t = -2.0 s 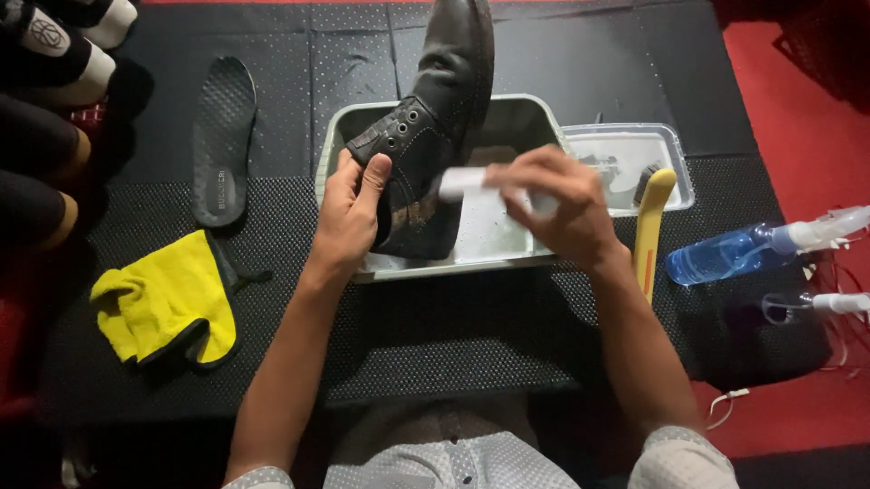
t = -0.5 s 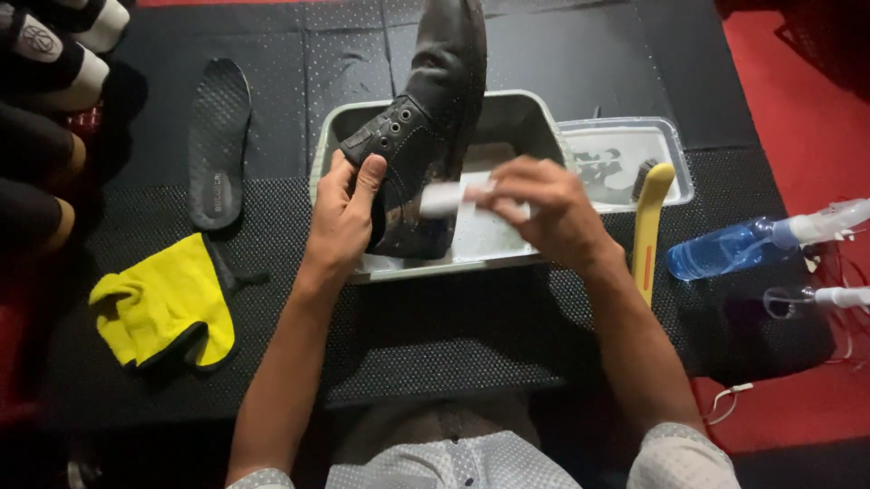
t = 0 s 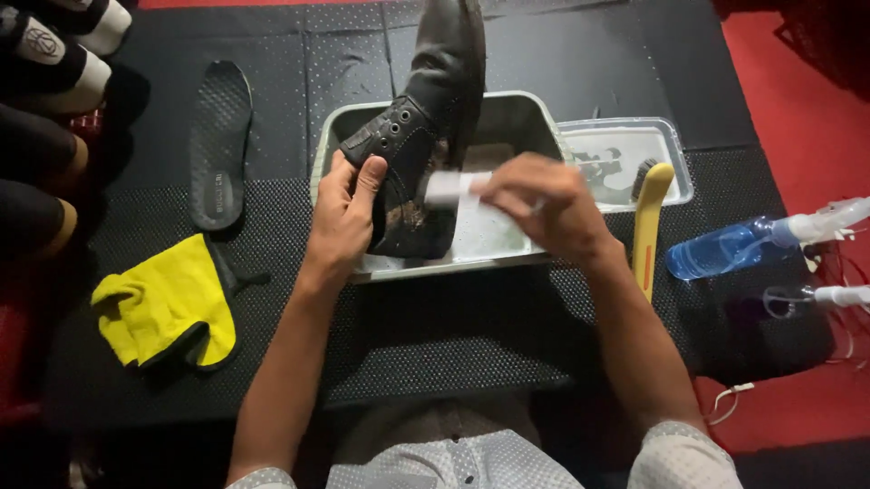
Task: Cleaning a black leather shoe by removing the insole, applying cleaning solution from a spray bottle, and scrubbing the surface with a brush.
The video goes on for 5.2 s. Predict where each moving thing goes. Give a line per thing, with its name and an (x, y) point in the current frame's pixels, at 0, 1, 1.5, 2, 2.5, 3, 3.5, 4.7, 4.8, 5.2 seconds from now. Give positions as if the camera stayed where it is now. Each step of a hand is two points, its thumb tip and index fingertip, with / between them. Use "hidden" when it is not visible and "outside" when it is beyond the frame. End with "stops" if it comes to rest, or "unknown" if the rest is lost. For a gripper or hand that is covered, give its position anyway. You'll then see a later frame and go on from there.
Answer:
small white brush: (480, 190) (487, 191) (492, 169) (491, 172) (482, 171) (468, 180) (453, 209) (467, 180) (452, 228) (466, 182)
left hand: (376, 162)/(392, 150) (378, 160)/(393, 153) (369, 158)/(388, 153) (374, 164)/(387, 157) (385, 157)/(399, 152) (381, 153)/(397, 148) (379, 157)/(395, 156) (384, 154)/(397, 178) (383, 156)/(397, 178) (384, 155)/(399, 164)
right hand: (482, 195)/(482, 200) (481, 192)/(493, 200) (491, 177)/(498, 183) (490, 181)/(497, 181) (480, 184)/(485, 189) (469, 187)/(472, 195) (457, 213)/(465, 223) (469, 185)/(474, 196) (448, 233)/(464, 233) (464, 187)/(471, 199)

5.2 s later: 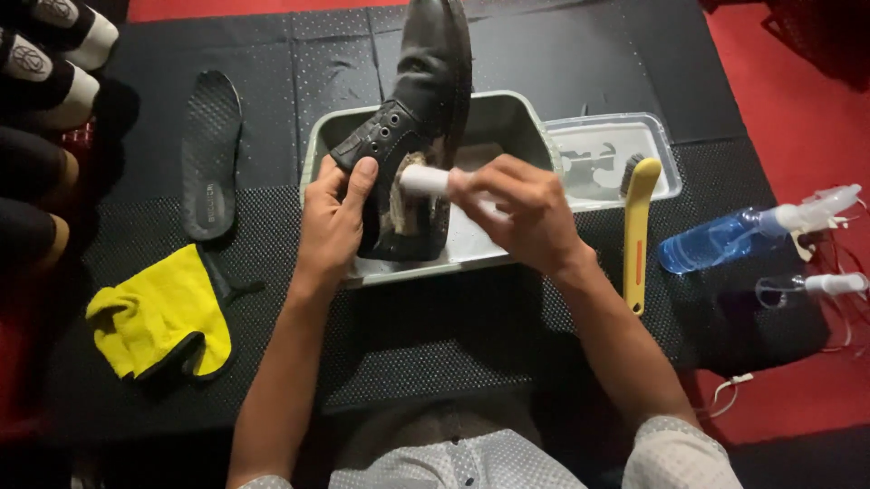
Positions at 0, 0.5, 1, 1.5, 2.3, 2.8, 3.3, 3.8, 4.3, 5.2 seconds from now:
small white brush: (454, 185) (456, 181) (469, 166) (468, 208) (476, 212) (475, 211) (483, 179) (491, 156) (472, 207) (490, 184)
left hand: (372, 161)/(388, 169) (377, 159)/(390, 163) (373, 159)/(388, 170) (372, 160)/(385, 163) (361, 165)/(375, 160) (353, 162)/(366, 155) stops
right hand: (452, 190)/(459, 201) (456, 189)/(462, 197) (472, 176)/(473, 179) (467, 214)/(478, 218) (471, 222)/(483, 220) (470, 222)/(482, 220) (482, 197)/(485, 195) (492, 170)/(495, 169) (471, 218)/(473, 221) (494, 190)/(497, 194)

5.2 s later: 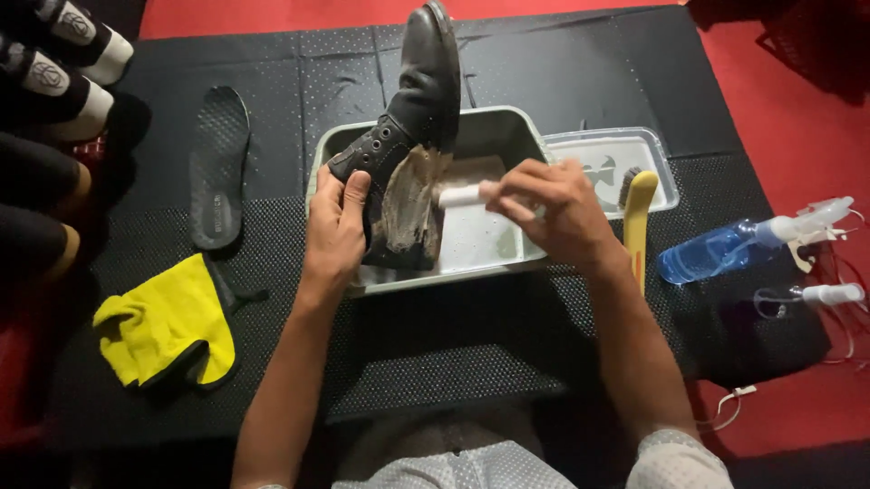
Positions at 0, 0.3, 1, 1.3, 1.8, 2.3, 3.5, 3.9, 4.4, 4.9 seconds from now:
small white brush: (489, 194) (484, 212) (482, 223) (479, 213) (469, 193) (501, 205) (438, 195) (440, 235) (429, 246) (432, 234)
left hand: (359, 174)/(372, 167) (356, 170)/(372, 166) (357, 173)/(371, 169) (357, 176)/(371, 167) (357, 171)/(372, 167) (361, 173)/(377, 170) (362, 169)/(379, 176) (363, 170)/(381, 191) (365, 171)/(377, 212) (366, 173)/(379, 206)
right hand: (494, 200)/(497, 204) (486, 224)/(489, 227) (479, 236)/(484, 232) (479, 224)/(486, 221) (490, 221)/(459, 187) (516, 218)/(499, 200) (453, 203)/(440, 199) (452, 238)/(442, 235) (445, 253)/(432, 248) (449, 236)/(427, 229)

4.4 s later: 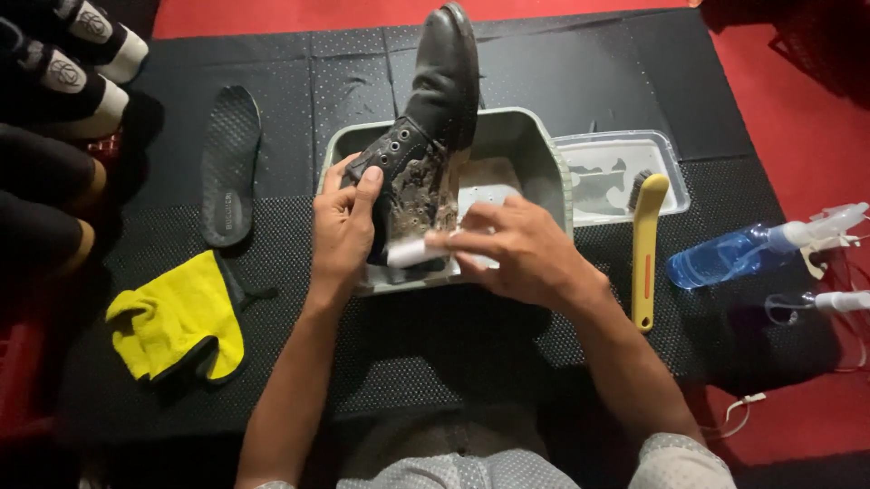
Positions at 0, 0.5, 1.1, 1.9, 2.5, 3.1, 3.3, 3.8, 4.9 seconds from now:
small white brush: (440, 246) (443, 234) (470, 178) (475, 184) (478, 221) (512, 159) (499, 200) (486, 238) (502, 166)
left hand: (378, 171)/(389, 212) (379, 173)/(390, 206) (387, 174)/(392, 180) (399, 175)/(382, 142) (379, 171)/(374, 141) (383, 172)/(378, 141) (375, 171)/(375, 141) (367, 170)/(370, 142) (375, 171)/(375, 141)
right hand: (456, 254)/(443, 248) (460, 236)/(438, 229) (483, 193)/(464, 167) (484, 197)/(473, 185) (492, 227)/(475, 218) (518, 182)/(506, 162) (511, 207)/(496, 197) (493, 240)/(489, 241) (510, 167)/(503, 163)

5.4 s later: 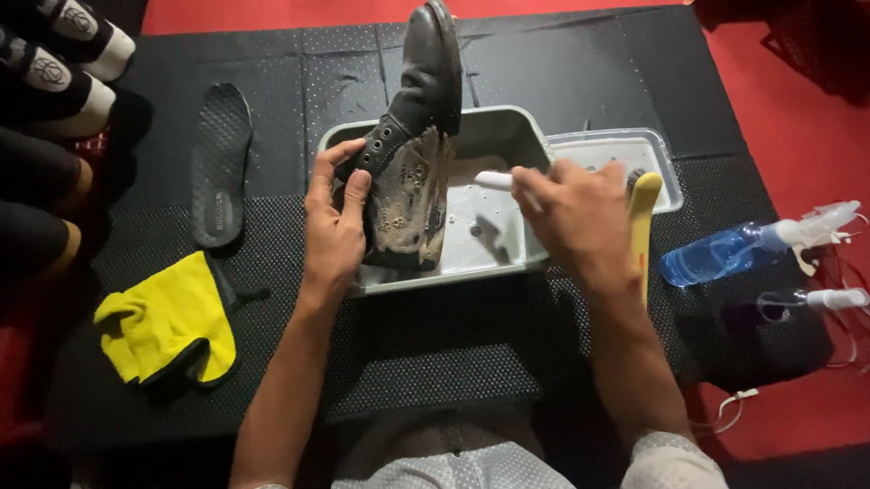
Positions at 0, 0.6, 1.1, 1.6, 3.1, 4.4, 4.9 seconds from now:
small white brush: (517, 186) (493, 220) (488, 159) (475, 218) (513, 200) (478, 242) (479, 222)
right hand: (520, 192)/(510, 181) (493, 242)/(496, 246) (501, 166)/(480, 140) (498, 228)/(467, 221) (514, 208)/(515, 201) (477, 245)/(473, 242) (479, 231)/(479, 230)

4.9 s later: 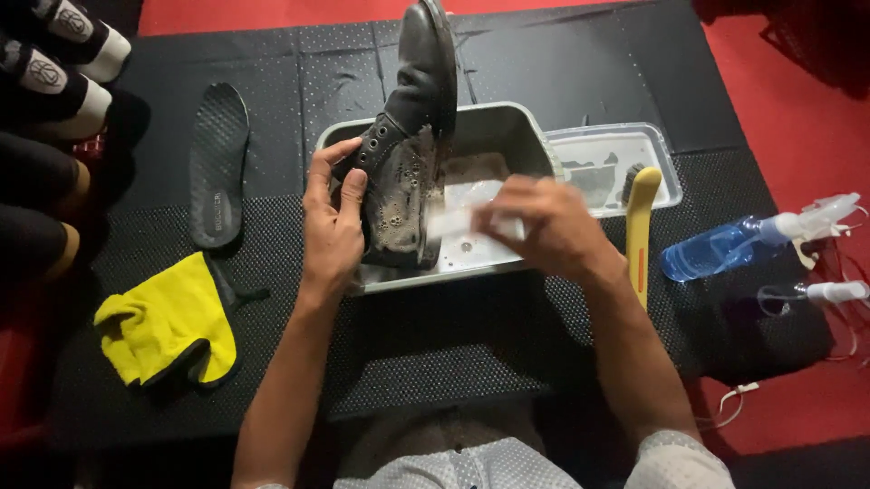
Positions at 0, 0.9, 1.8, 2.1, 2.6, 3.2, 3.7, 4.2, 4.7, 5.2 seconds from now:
small white brush: (477, 220) (489, 180) (521, 164) (485, 192) (490, 160) (443, 210) (437, 213) (429, 214) (442, 188) (458, 235)
right hand: (477, 229)/(478, 228) (490, 188)/(487, 180) (521, 177)/(534, 158) (494, 200)/(485, 190) (500, 173)/(494, 153) (451, 217)/(440, 210) (444, 217)/(436, 205) (434, 218)/(421, 210) (450, 194)/(443, 185) (467, 244)/(459, 238)

